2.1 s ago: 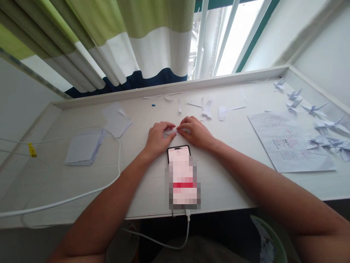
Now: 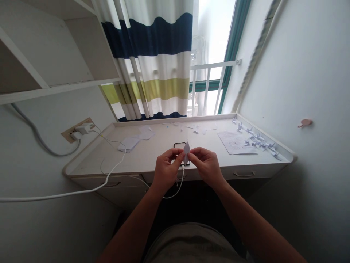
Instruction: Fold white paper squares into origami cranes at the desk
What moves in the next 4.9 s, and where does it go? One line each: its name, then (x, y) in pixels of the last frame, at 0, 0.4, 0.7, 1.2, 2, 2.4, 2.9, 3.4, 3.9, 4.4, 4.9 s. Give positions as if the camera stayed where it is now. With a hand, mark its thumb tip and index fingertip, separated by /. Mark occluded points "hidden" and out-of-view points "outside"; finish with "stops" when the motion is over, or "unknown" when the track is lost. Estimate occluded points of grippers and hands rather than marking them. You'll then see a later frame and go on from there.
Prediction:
partly folded white paper crane: (186, 153) (185, 151) (188, 154) (186, 154) (187, 160) (186, 157) (184, 157) (185, 157) (186, 158) (186, 159) (187, 163)
left hand: (185, 152)/(184, 151) (184, 153)/(185, 151) (187, 157)/(189, 155) (189, 160)/(188, 156) (189, 163)/(189, 160) (187, 160)/(185, 160) (184, 160)/(185, 159) (185, 160)/(184, 160) (187, 161)/(184, 159) (187, 159)/(182, 158) (189, 161)/(188, 162)
right hand: (186, 153)/(187, 155) (185, 154)/(186, 153) (187, 155)/(188, 156) (186, 155)/(187, 156) (187, 157)/(188, 160) (188, 156)/(187, 158) (185, 159)/(183, 158) (186, 159)/(185, 159) (187, 159)/(188, 158) (187, 160)/(186, 158) (188, 160)/(188, 162)

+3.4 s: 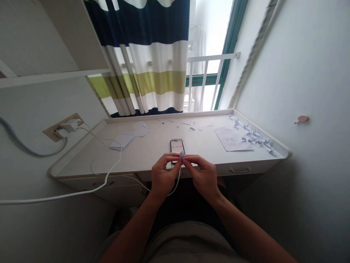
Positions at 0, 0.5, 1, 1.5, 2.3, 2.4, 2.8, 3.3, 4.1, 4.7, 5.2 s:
partly folded white paper crane: (182, 157) (183, 158) (183, 159) (184, 163) (184, 168) (184, 169) (183, 170) (186, 167) (187, 170) (185, 165) (185, 169)
left hand: (182, 160)/(181, 159) (184, 161)/(181, 158) (184, 159)/(179, 157) (186, 161)/(184, 161) (187, 165)/(179, 160) (187, 166)/(178, 162) (188, 168)/(176, 164) (190, 166)/(190, 167) (193, 168)/(191, 171) (189, 165)/(189, 164) (190, 169)/(186, 171)
right hand: (183, 159)/(182, 158) (184, 159)/(185, 157) (184, 160)/(182, 158) (185, 160)/(185, 162) (180, 165)/(181, 164) (181, 165)/(181, 167) (181, 164)/(181, 167) (184, 161)/(185, 167) (188, 161)/(188, 165) (185, 162)/(186, 164) (185, 165)/(186, 167)

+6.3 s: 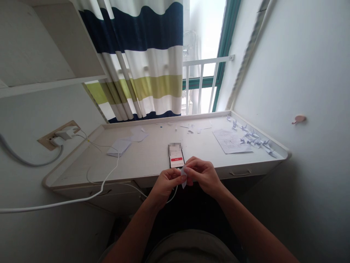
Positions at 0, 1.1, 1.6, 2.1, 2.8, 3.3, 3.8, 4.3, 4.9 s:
partly folded white paper crane: (184, 176) (186, 174) (185, 173) (185, 169) (184, 171) (186, 174) (184, 174) (184, 175) (184, 177)
left hand: (189, 175)/(188, 178) (190, 173)/(187, 174) (188, 169)/(187, 172) (187, 171)/(187, 170) (187, 172)/(186, 171) (189, 172)/(188, 173) (188, 171)/(186, 173) (187, 171)/(187, 172) (188, 173)/(186, 178)
right hand: (184, 169)/(186, 172) (186, 162)/(188, 167) (187, 161)/(189, 165) (183, 167)/(184, 169) (185, 168)/(183, 171) (187, 162)/(187, 171) (184, 164)/(188, 172) (184, 166)/(188, 174) (183, 170)/(188, 174)

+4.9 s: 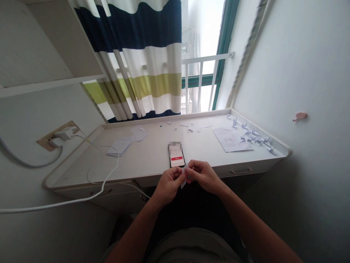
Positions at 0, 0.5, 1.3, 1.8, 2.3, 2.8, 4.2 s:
partly folded white paper crane: (184, 176) (184, 174) (179, 167) (180, 170) (179, 170) (181, 173) (184, 172)
left hand: (188, 172)/(187, 177) (187, 170)/(185, 175) (180, 162)/(180, 165) (182, 164)/(179, 167) (180, 165)/(174, 164) (183, 168)/(181, 168) (185, 171)/(184, 169)
right hand: (183, 169)/(188, 173) (183, 167)/(187, 172) (185, 167)/(182, 162) (186, 173)/(178, 171) (186, 173)/(180, 173) (186, 176)/(179, 175) (188, 170)/(184, 170)

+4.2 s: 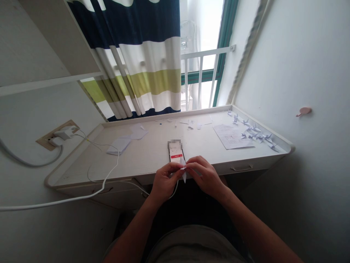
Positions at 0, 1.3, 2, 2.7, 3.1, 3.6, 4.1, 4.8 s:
right hand: (187, 168)/(183, 168) (186, 169)/(185, 170) (186, 164)/(189, 164) (185, 164)/(189, 164) (187, 161)/(190, 174) (186, 166)/(188, 175) (183, 168)/(185, 173) (183, 168)/(184, 168)

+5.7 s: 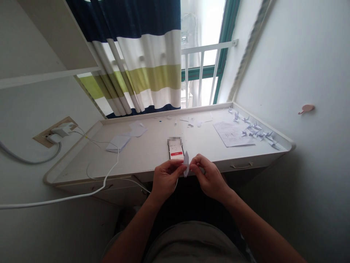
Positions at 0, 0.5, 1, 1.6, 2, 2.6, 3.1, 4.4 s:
partly folded white paper crane: (186, 164) (187, 167) (189, 171) (189, 171) (184, 166) (183, 165) (185, 168) (188, 172)
left hand: (187, 166)/(184, 162) (187, 170)/(185, 163) (189, 176)/(188, 167) (190, 175)/(188, 167) (186, 169)/(183, 164) (186, 166)/(184, 163) (186, 168)/(183, 165) (192, 174)/(186, 165)
right hand: (191, 164)/(192, 169) (189, 171)/(188, 174) (192, 176)/(189, 179) (193, 174)/(195, 178) (197, 167)/(204, 175) (183, 168)/(184, 168) (184, 168)/(187, 168) (188, 169)/(187, 168)

